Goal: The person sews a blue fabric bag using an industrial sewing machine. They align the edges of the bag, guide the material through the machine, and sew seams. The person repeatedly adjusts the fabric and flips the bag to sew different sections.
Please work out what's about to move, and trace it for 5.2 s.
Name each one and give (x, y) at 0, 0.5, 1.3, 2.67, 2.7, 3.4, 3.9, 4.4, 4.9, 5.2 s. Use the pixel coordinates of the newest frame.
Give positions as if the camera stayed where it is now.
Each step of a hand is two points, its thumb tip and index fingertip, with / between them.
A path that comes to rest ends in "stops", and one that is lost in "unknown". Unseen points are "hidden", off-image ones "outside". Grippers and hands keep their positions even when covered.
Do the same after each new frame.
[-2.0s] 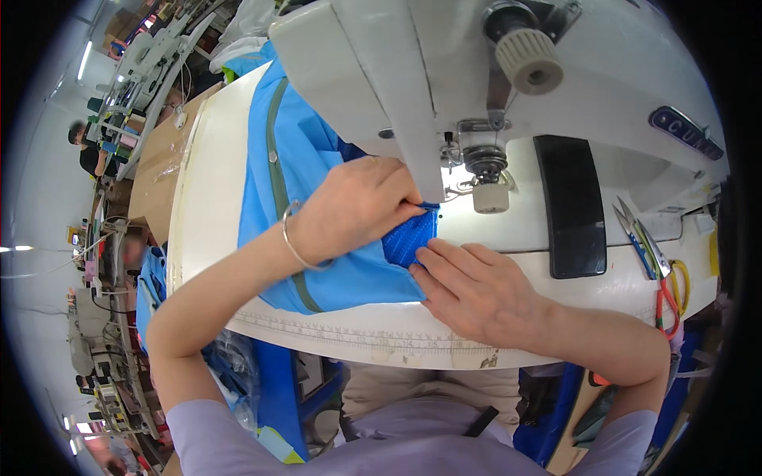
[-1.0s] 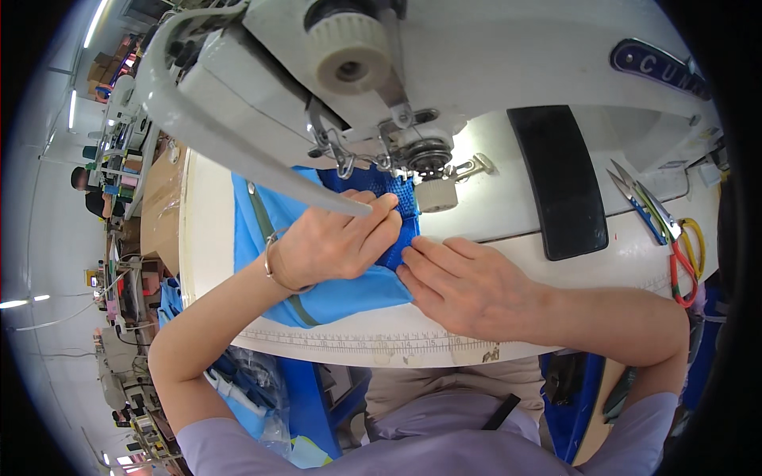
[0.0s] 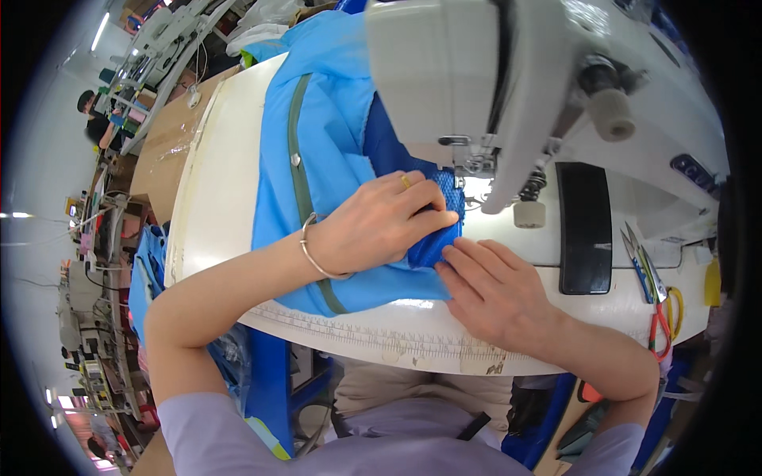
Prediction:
light blue fabric bag with green trim: (339, 173) (344, 151) (344, 136) (320, 143) (308, 147) (257, 209) (232, 260) (191, 155) (265, 184) (264, 190)
left hand: (420, 227)/(452, 217) (428, 200)/(445, 194) (429, 180)/(449, 190) (418, 198)/(426, 197) (406, 208)/(415, 208) (337, 277)/(353, 282) (278, 347)/(278, 329) (138, 249)/(143, 231) (185, 263)/(190, 250) (195, 273)/(211, 258)
right hand: (457, 294)/(447, 266) (463, 269)/(456, 236) (525, 165)/(531, 153) (503, 236)/(503, 243) (504, 236)/(504, 243) outside unknown

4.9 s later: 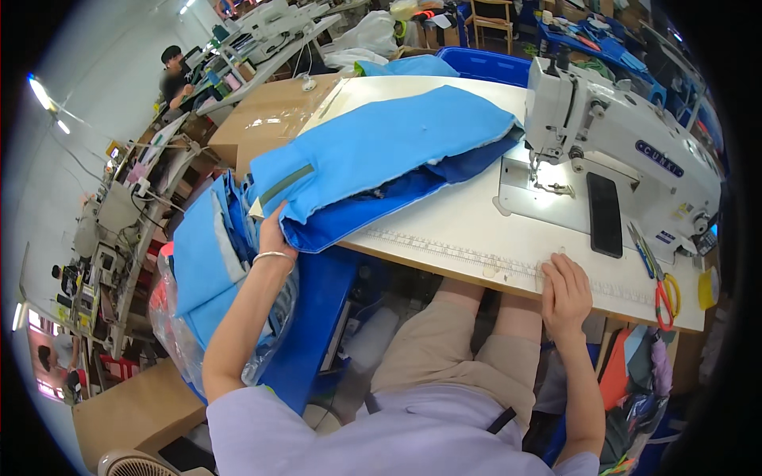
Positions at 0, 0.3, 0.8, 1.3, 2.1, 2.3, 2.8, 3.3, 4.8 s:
light blue fabric bag with green trim: (381, 161) (395, 157) (369, 155) (380, 163) (403, 173) (394, 185) (376, 184) (394, 166) (383, 223)
left hand: (285, 197)/(288, 192) (303, 202)/(314, 201) (305, 218)/(312, 218) (289, 222)/(267, 204) (306, 207)/(312, 193) (309, 240)/(314, 219) (436, 190)/(454, 157) (436, 204)/(436, 188) (447, 221)/(452, 212)
right hand: (551, 281)/(549, 265) (560, 280)/(556, 267) (565, 281)/(559, 266) (561, 287)/(556, 271) (555, 277)/(553, 257) (498, 209)/(492, 182) (445, 115)/(445, 115) (535, 134)/(529, 118) (436, 88)/(424, 81)

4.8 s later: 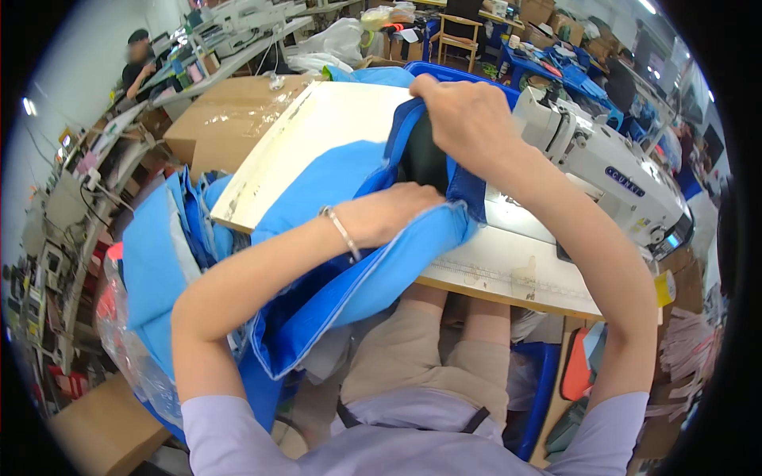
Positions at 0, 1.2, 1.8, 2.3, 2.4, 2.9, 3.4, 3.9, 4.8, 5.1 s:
light blue fabric bag with green trim: (363, 232) (354, 180) (454, 83) hidden hidden hidden hidden hidden hidden hidden
light blue fabric bag with gray-edged lining: (155, 259) (155, 259) (155, 259) (155, 259) (155, 259) (149, 263) (145, 255) (239, 204) (395, 198) (394, 199)
left hand: (433, 231)/(435, 222) (351, 292)/(349, 234) (446, 131)/(445, 101) (184, 206)/(165, 192) (177, 226)/(148, 221) (192, 229)/(161, 237) (99, 223)/(103, 233) outside/(221, 5) (286, 147)/(276, 166) (318, 250)/(313, 266)
right hand: (434, 101)/(423, 93) (460, 213)/(458, 164) (472, 290)/(468, 266) (481, 281)/(471, 262) (484, 278)/(474, 260) unknown

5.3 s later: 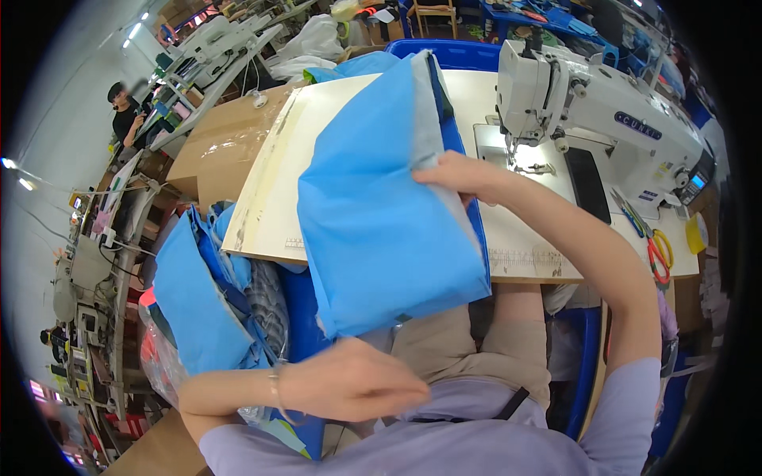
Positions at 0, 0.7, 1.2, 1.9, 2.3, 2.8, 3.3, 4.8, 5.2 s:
light blue fabric bag with gray-edged lining: (391, 200) (402, 150) (380, 224) (411, 219) (395, 204) (421, 194) (442, 175) (443, 203) (434, 200)
left hand: (408, 389)/(417, 386) (430, 349)/(432, 341) (438, 203)/(437, 194) (486, 137)/(485, 129) (447, 218)/(457, 187) (476, 160)/(466, 157) (495, 137)/(496, 132) (496, 196)/(499, 197) (472, 249)/(480, 243)
right hand: (407, 173)/(416, 183) (452, 239)/(435, 227) (435, 334)/(461, 337) (434, 378)/(446, 371) (435, 360)/(438, 351) (471, 320)/(460, 307) (492, 281)/(491, 263) (489, 354)/(494, 346) (485, 357)/(486, 347)

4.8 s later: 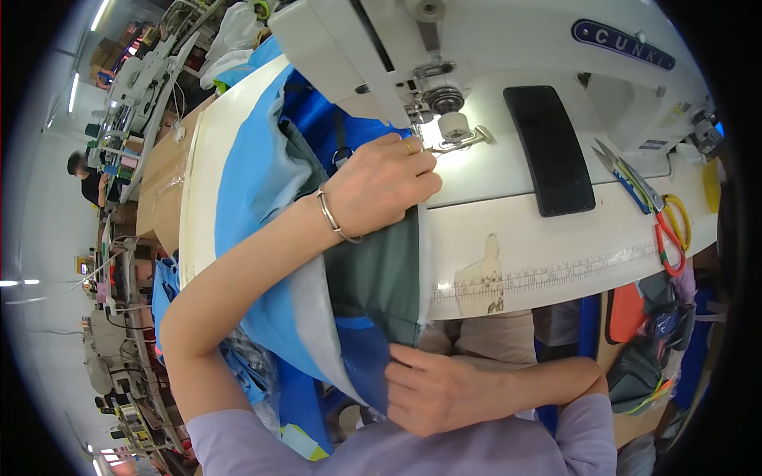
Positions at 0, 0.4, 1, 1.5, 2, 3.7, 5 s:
light blue fabric bag with gray-edged lining: (321, 238) (322, 227) (322, 226) (329, 234) (331, 240) (310, 217) (300, 229)
left hand: (409, 191)/(411, 195) (383, 274)/(386, 271) (356, 280)/(362, 277) (394, 296)/(407, 293) (404, 277)/(426, 244) (371, 138)/(363, 108) (317, 263)/(305, 256)
right hand: (404, 406)/(410, 397) (400, 408)/(403, 395) (416, 328)/(406, 305) (444, 348)/(441, 330) (445, 356)/(442, 342) (412, 314)/(409, 286) (411, 309)/(403, 280)

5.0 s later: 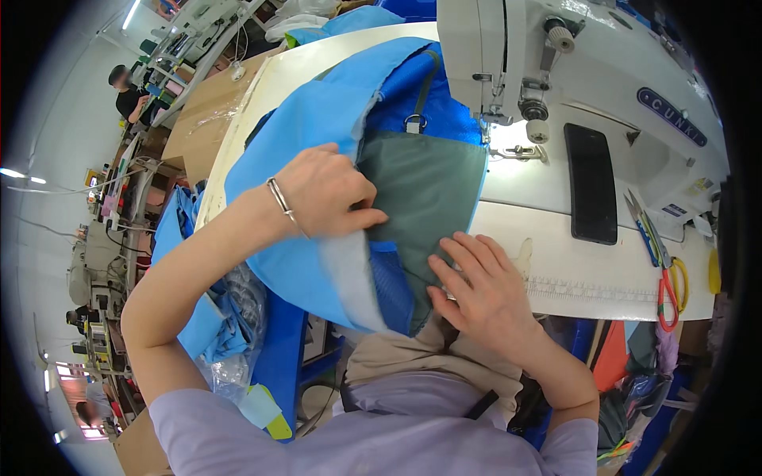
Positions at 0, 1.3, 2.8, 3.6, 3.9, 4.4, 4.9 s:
light blue fabric bag with gray-edged lining: (357, 184) (365, 167) (367, 170) (371, 156) (373, 154) (372, 167) (372, 169)
left hand: (362, 222)/(351, 213) (454, 166)/(460, 159) (474, 190)/(483, 176) (473, 209)/(474, 195) (464, 210)/(467, 206) (460, 143)/(461, 136) (460, 142)/(459, 130)
right hand: (437, 290)/(441, 259) (450, 303)/(455, 281) (481, 211)/(490, 188) (480, 209)/(493, 205) (486, 217)/(484, 201) (469, 267)/(475, 256) (468, 268)/(476, 257)

